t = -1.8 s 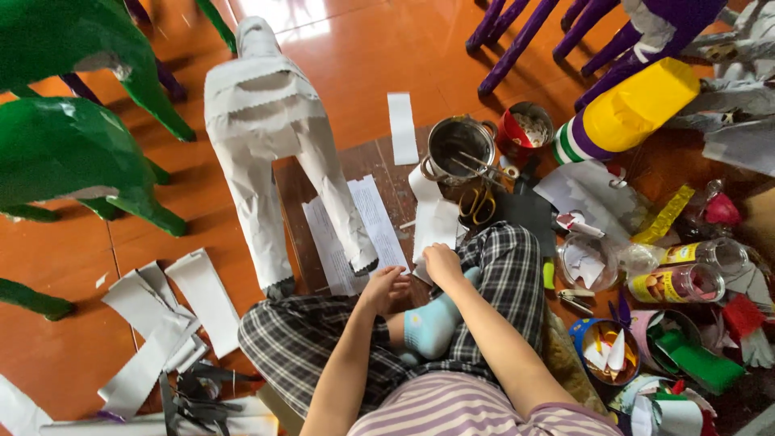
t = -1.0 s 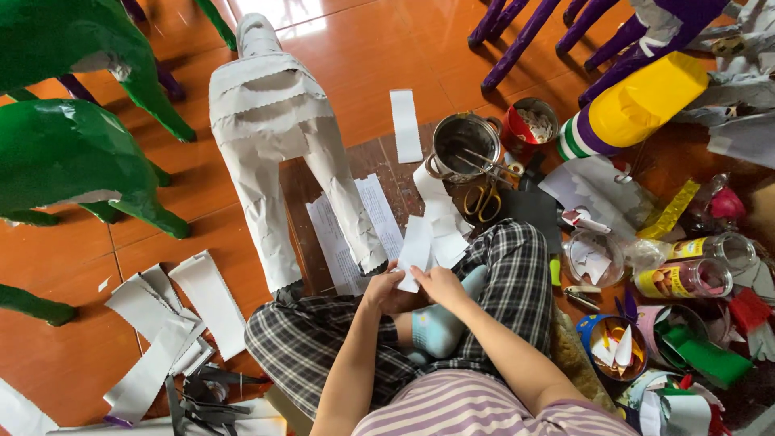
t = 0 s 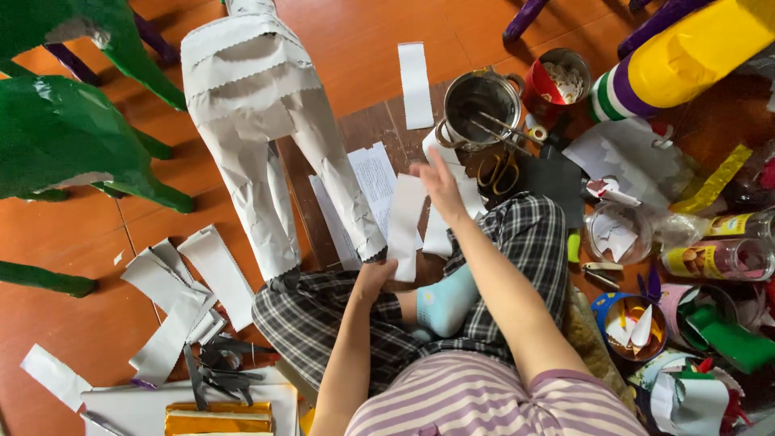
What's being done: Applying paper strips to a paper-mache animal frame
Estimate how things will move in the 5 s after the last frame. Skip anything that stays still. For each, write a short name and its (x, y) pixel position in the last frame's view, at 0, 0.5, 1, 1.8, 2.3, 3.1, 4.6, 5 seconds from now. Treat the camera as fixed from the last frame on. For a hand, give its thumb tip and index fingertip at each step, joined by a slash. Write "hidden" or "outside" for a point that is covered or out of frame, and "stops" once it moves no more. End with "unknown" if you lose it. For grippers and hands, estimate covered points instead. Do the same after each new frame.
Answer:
white paper strip: (406, 224) (398, 220) (399, 217) (401, 218) (398, 219) (396, 223) (403, 225) (410, 240)
thin glue brush: (496, 134) (487, 124) (463, 149) (403, 191) (435, 282) (396, 201) (478, 134) (489, 144)
left hand: (401, 258)/(400, 255) (405, 248)/(394, 252) (407, 245)/(394, 240) (407, 248)/(404, 245) (403, 258)/(400, 260) (397, 242)/(402, 243) (404, 247)/(400, 244) (403, 248)/(408, 247)
right hand: (421, 168)/(428, 149) (502, 162)/(496, 144) (470, 169)/(463, 166) (432, 223)/(420, 207) (461, 302)/(448, 289) (420, 232)/(408, 215) (485, 172)/(484, 160) (422, 255)/(410, 264)

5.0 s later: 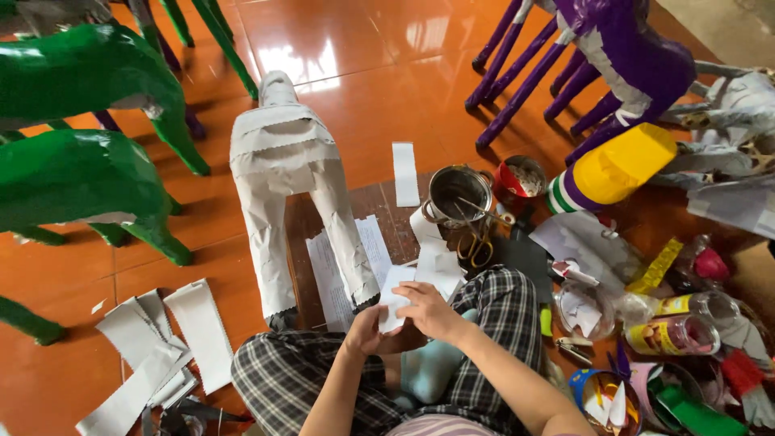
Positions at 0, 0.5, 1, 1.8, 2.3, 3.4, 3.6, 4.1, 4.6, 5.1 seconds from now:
white paper-mache animal: (285, 157) (285, 157) (285, 157) (285, 157) (285, 157) (279, 174) (278, 176) (274, 175) (277, 175) (280, 162)
white paper strip: (396, 297) (419, 336) (378, 314) (271, 123) (276, 131) (272, 144) (270, 146) (267, 144) (268, 144) (272, 133)
left hand: (389, 306)/(393, 307) (403, 344)/(404, 329) (330, 338)/(325, 330) (198, 148)/(204, 110) (206, 154)/(215, 124) (217, 170)/(221, 143) (215, 173)/(218, 146) (224, 167)/(225, 148) (217, 172)/(219, 159) (283, 262)/(258, 231)
right hand: (408, 307)/(396, 316) (419, 335)/(408, 328) (425, 293)/(422, 294) (340, 110)/(327, 95) (344, 122)/(331, 113) (331, 150)/(314, 136) (330, 152)/(314, 137) (325, 156)/(313, 138) (325, 157)/(316, 133) (345, 235)/(324, 246)

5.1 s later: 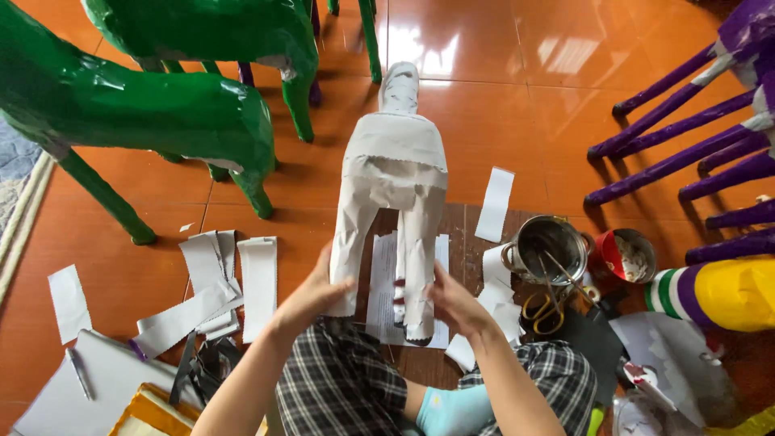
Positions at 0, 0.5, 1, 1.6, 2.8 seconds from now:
white paper-mache animal: (394, 170) (425, 167) (417, 199) (416, 217) (420, 187)
left hand: (363, 275)/(346, 226) (397, 257)/(383, 225) (395, 266)/(380, 245) (399, 275)/(382, 249) (356, 286)/(344, 270)
right hand: (429, 264)/(402, 265) (430, 276)/(441, 242) (425, 268)/(431, 245) (425, 275)/(438, 251) (416, 289)/(413, 299)

